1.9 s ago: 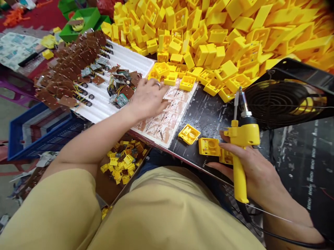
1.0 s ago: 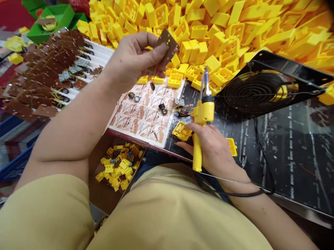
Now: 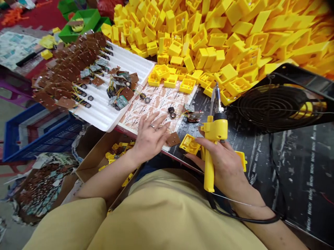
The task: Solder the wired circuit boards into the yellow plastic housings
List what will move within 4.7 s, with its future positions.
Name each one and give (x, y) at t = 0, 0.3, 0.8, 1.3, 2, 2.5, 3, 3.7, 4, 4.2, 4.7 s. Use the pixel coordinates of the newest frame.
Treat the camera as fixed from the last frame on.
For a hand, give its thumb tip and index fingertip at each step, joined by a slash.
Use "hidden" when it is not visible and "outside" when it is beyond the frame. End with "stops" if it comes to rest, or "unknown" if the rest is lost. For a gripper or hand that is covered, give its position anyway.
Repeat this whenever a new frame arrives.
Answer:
yellow soldering gun: (214, 135) (211, 138) (222, 155) (237, 179) (241, 177) (244, 178) (248, 180) (231, 181) (225, 180) (250, 185) (236, 182)
left hand: (168, 135)/(172, 128) (178, 127)/(182, 129) (180, 139)/(180, 140) (178, 139)/(179, 142) (179, 139)/(179, 141) (177, 135)/(176, 138) (180, 141)/(178, 142) (178, 143)/(176, 146) stops

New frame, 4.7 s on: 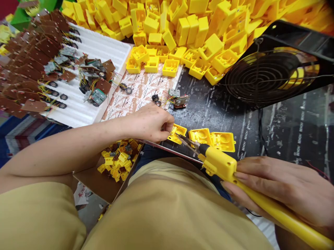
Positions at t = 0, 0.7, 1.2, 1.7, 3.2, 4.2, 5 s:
yellow soldering gun: (222, 165) (234, 157) (231, 158) (213, 164) hidden (238, 112) (269, 109)
green wired circuit board: (179, 102) (179, 102) (179, 102) (179, 102) (162, 49) (187, 128) (205, 120)
wired brown and green circuit board pair: hidden hidden hidden hidden (185, 59) (172, 87) (172, 87)
left hand: (164, 132)/(164, 135) (164, 132)/(164, 135) (163, 132)/(163, 136) (164, 132)/(164, 135) (164, 16)/(153, 19) (166, 104)/(165, 107) (172, 118)/(180, 110)
right hand: (230, 179)/(231, 180) (235, 172)/(248, 154) (228, 185)/(238, 164) (218, 179)/(214, 166) unknown

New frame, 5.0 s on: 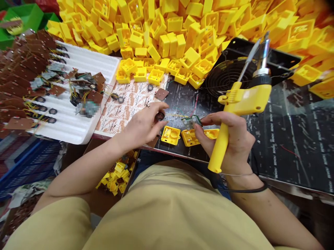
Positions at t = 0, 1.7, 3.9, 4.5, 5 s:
yellow soldering gun: (241, 106) (266, 166) (262, 166) (237, 172) (253, 170)
left hand: (165, 121)/(171, 113) (181, 137)/(178, 141) (184, 130)/(177, 134) (186, 133)/(179, 138) (186, 134)/(179, 137)
right hand: (195, 127)/(205, 119) (259, 177)/(283, 160) (259, 182)/(287, 165) (237, 184)/(249, 182) (249, 186)/(261, 186)

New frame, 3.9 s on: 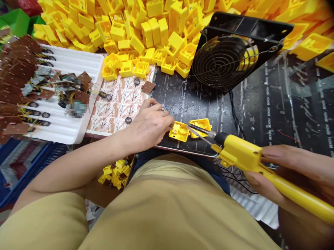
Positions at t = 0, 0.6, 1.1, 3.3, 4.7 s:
yellow soldering gun: (243, 155) (218, 163) (236, 159) (231, 106) (244, 128)
yellow plastic housing: (200, 127) (200, 127) (200, 127) (202, 120) (181, 116)
left hand: (170, 123)/(165, 128) (172, 126)/(166, 131) (172, 127)/(166, 130) (169, 115)/(168, 104) (172, 108)/(171, 111)
right hand: (243, 171)/(263, 152) (219, 174)/(227, 172) (233, 176)/(242, 175) (201, 130)/(199, 115) (235, 141)/(262, 115)

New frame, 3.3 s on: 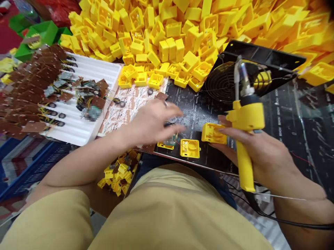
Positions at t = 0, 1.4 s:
yellow soldering gun: (246, 124) (259, 146)
yellow plastic housing: (214, 133) (192, 127)
left hand: (184, 127)/(181, 115) (185, 119)/(182, 122)
right hand: (213, 144)/(213, 129) (249, 158)/(279, 136)

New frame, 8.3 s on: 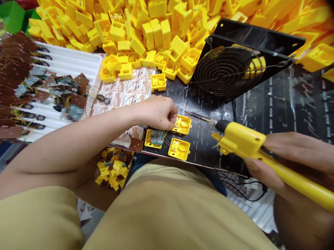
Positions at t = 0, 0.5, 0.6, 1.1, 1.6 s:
yellow soldering gun: (243, 142) (238, 127) (237, 124) (231, 105) (167, 80)
yellow plastic housing: (158, 82) (159, 83) (153, 88) (155, 95) (155, 95)
left hand: (169, 126)/(169, 127) (158, 94)/(160, 79) (151, 97)/(157, 77) (150, 104)/(138, 107) (148, 116)/(146, 118)

